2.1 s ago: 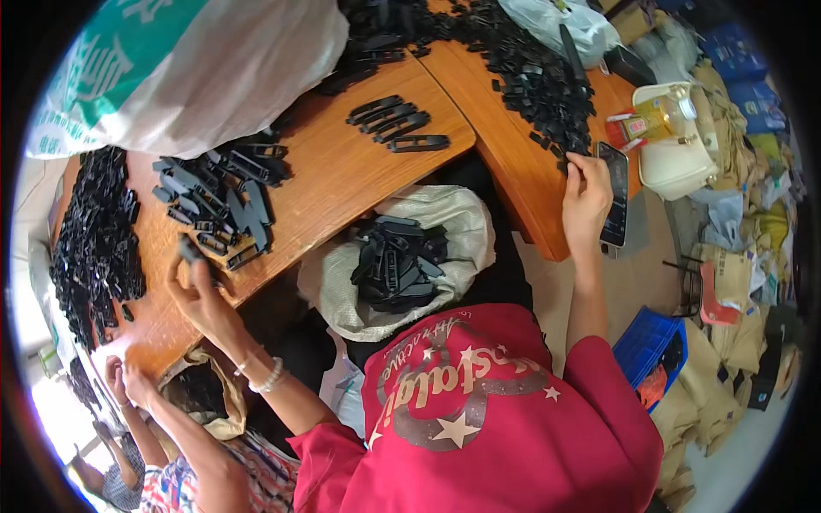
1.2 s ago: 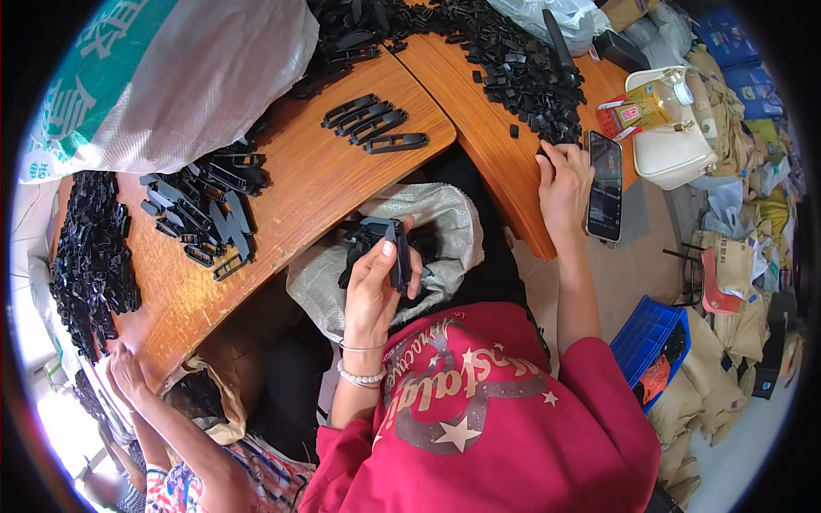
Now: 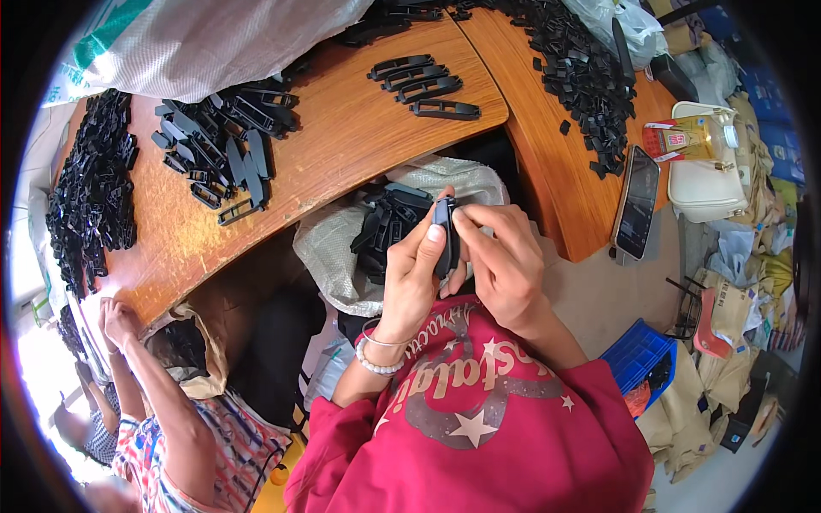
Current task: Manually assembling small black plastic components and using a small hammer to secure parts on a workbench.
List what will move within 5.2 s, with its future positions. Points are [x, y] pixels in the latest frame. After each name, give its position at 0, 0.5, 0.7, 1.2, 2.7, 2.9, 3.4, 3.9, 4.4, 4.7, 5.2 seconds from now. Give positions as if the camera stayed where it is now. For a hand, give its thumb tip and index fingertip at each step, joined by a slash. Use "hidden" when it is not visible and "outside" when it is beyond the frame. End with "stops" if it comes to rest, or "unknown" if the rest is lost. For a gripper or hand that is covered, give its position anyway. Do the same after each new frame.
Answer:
long black plastic buckle: [445, 236] [430, 183] [460, 121] [443, 98] stops
long black plastic buckle: [237, 212] [237, 212] [237, 212] [214, 229] [430, 236] [422, 235] [405, 234] [432, 141] [441, 114] stops
long black plastic buckle: [259, 154] [259, 154] [259, 154] [259, 154] [259, 154] [259, 154] [259, 154] [259, 154] [263, 156] [273, 155] [342, 176]
small black plastic clip: [564, 127] [564, 127] [564, 127] [565, 129] [437, 208] [427, 207] [412, 197] hidden hidden hidden hidden
left hand: [435, 222]/[447, 190] [368, 195]/[394, 201] [237, 219]/[233, 200] [217, 228]/[211, 228] [436, 244]/[428, 193] [428, 242]/[421, 188] [406, 226]/[418, 206] [284, 169]/[273, 161] [266, 164]/[251, 151] [277, 162]/[267, 151] [375, 199]/[355, 151]
right hand: [468, 239]/[462, 212] [465, 188]/[459, 167] [481, 129]/[482, 111] [572, 133]/[575, 124] [451, 229]/[444, 204] [450, 243]/[430, 210] [441, 231]/[415, 206] [468, 146]/[459, 126] [543, 65]/[545, 61] [535, 62]/[543, 60] [525, 57]/[528, 52]

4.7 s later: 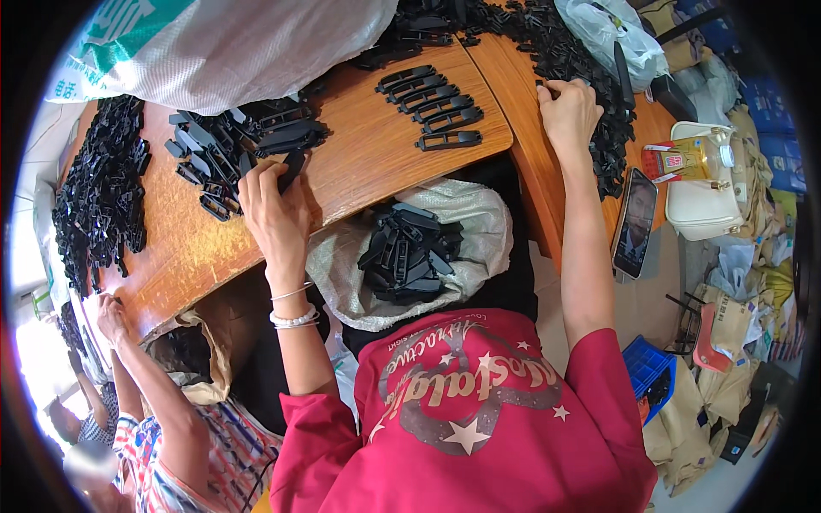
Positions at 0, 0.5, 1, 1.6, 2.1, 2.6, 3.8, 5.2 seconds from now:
small hammer with black grip: [621, 64] [621, 64] [621, 64] [621, 64] [621, 64] [640, 57] [512, 175] [494, 115]
long black plastic buckle: [290, 171] [357, 197] [420, 242] [419, 241] [453, 169] [456, 152] [448, 150] [448, 150]
small black plastic clip: [541, 83] [534, 81] [432, 204] [425, 207] hidden hidden hidden hidden
left hand: [292, 178]/[283, 166] [387, 219]/[370, 172] [411, 243]/[437, 195] [423, 242]/[430, 198] [435, 191]/[428, 170] [439, 171]/[432, 152] [436, 185]/[443, 157] [464, 172]/[431, 101]
right hand: [541, 87]/[549, 85] [532, 84]/[535, 79] [444, 212]/[442, 190] [452, 241]/[428, 209] [485, 172]/[482, 148] [633, 69]/[656, 55] [523, 222]/[526, 171] [512, 160]/[508, 116]

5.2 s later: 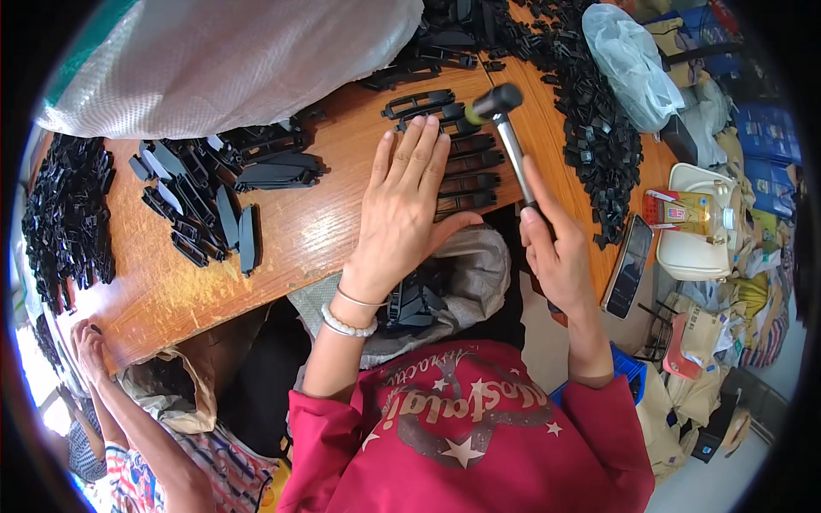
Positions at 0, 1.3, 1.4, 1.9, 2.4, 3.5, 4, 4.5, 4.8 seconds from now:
small hammer with black grip: [520, 167] [649, 111] stops
long black plastic buckle: [470, 162] [470, 162] [470, 162] [458, 157] [430, 144] [423, 121] stops
long black plastic buckle: [467, 182] [467, 182] [467, 182] [478, 166] [450, 138] [422, 103] stops
long black plastic buckle: [464, 201] [464, 201] [464, 201] [501, 175] hidden [468, 113] [481, 261] hidden hidden
long black plastic buckle: [467, 144] [467, 144] [467, 144] [442, 160] [417, 156] [414, 140] stops
long black plastic buckle: hidden hidden hidden [423, 157] [404, 170] [420, 156] stops
long black plastic buckle: hidden hidden hidden hidden [388, 178] [429, 173] stops
long black plastic buckle: [419, 106] hidden hidden hidden [374, 193] [423, 193] stops
long black plastic buckle: [417, 97] hidden hidden hidden hidden [417, 217] stops
left hand: [470, 215]/[443, 135] [466, 173]/[445, 107] [469, 157]/[459, 106] [423, 181]/[408, 133] [366, 223]/[376, 179] [428, 216]/[389, 154] [459, 261]/[450, 221] [419, 227]/[405, 198] [421, 229]/[395, 189]
right hand: [526, 209]/[527, 160] [565, 176]/[560, 164] [490, 231]/[486, 214] [454, 187]/[490, 152] [442, 154]/[462, 114] [473, 125]/[480, 103] [589, 193]/[528, 194] [553, 126]/[538, 114] [552, 86]/[552, 80]

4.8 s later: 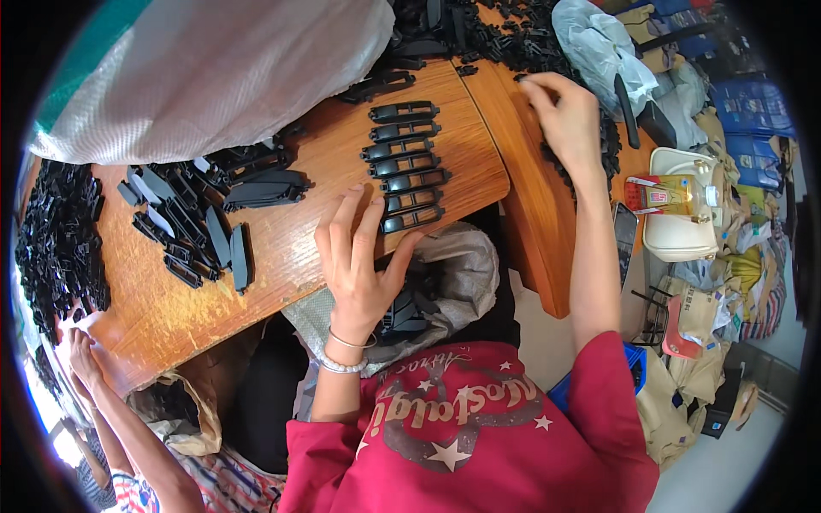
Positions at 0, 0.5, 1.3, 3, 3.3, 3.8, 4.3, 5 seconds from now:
small black plastic clip: [467, 71] [463, 71] [424, 215] hidden hidden hidden hidden hidden
left hand: [408, 235]/[379, 198] [404, 237]/[373, 199] [391, 235]/[391, 216] stops
right hand: [525, 85]/[525, 79] [472, 70]/[469, 60] [440, 224]/[438, 216] [433, 200]/[438, 183] [429, 203]/[430, 193] [427, 202]/[426, 191] [429, 192]/[427, 183] [432, 201]/[423, 188]

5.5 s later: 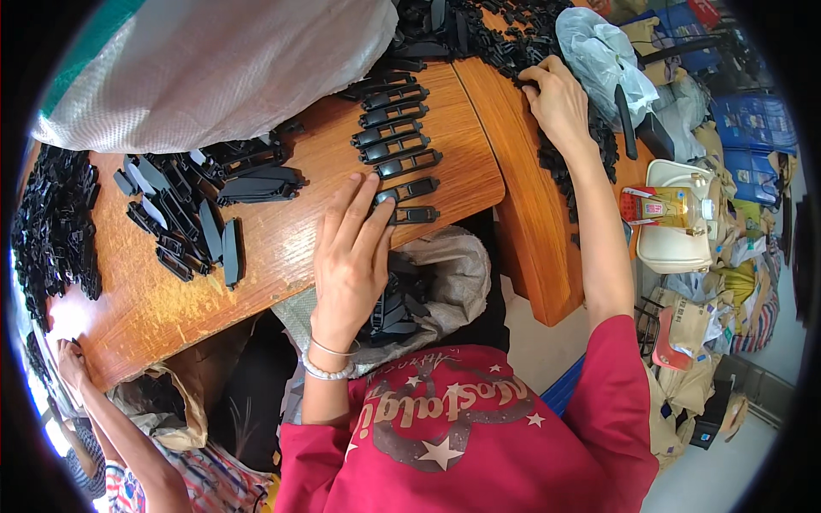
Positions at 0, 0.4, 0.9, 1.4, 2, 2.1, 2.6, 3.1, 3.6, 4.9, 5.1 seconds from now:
small black plastic clip: hidden [510, 83] [431, 156] [418, 157] [431, 157] [431, 157] [431, 157] [431, 157] [431, 157] hidden hidden
small black plastic clip: hidden hidden [494, 87] [494, 87] [495, 86] [495, 90] [413, 140] [416, 141] [419, 142] hidden hidden
left hand: [384, 228]/[387, 200] [405, 224]/[385, 186] [413, 211]/[395, 175] [414, 209]/[396, 176] [422, 210]/[395, 167] [425, 208]/[394, 163] [421, 207]/[396, 159] [419, 206]/[394, 162] [419, 205]/[394, 162] [424, 197]/[391, 147] [423, 197]/[391, 146]
right hand: [529, 85]/[524, 77] [517, 79]/[522, 82] [444, 158]/[444, 147] [436, 164]/[431, 155] [504, 87]/[499, 73] [498, 90]/[494, 76] [428, 144]/[428, 133] [434, 130]/[434, 126] [500, 72]/[507, 66] [414, 131]/[411, 127] [417, 131]/[414, 127]

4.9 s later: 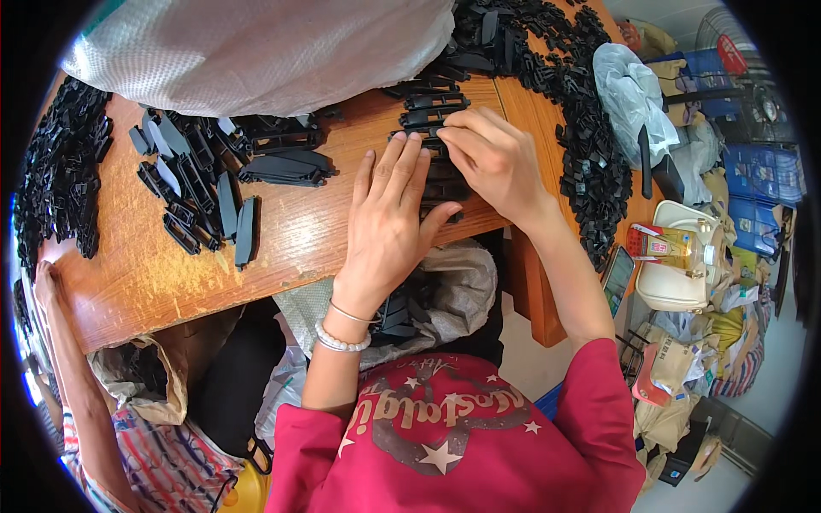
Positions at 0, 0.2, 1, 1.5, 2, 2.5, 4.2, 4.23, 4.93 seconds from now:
left hand: [450, 205]/[427, 151] [448, 205]/[426, 151] [464, 183]/[433, 129] [460, 176]/[435, 131] [458, 176]/[434, 133] [452, 174]/[429, 134] [472, 167]/[438, 120] [473, 167]/[437, 120] [412, 217]/[408, 197]
right hand: [450, 140]/[448, 135] [453, 140]/[451, 136] [500, 100]/[499, 77] [458, 120]/[459, 112] [463, 131]/[456, 120] [532, 84]/[529, 77] [459, 100]/[460, 94] [458, 101]/[459, 95] [595, 149]/[533, 192]

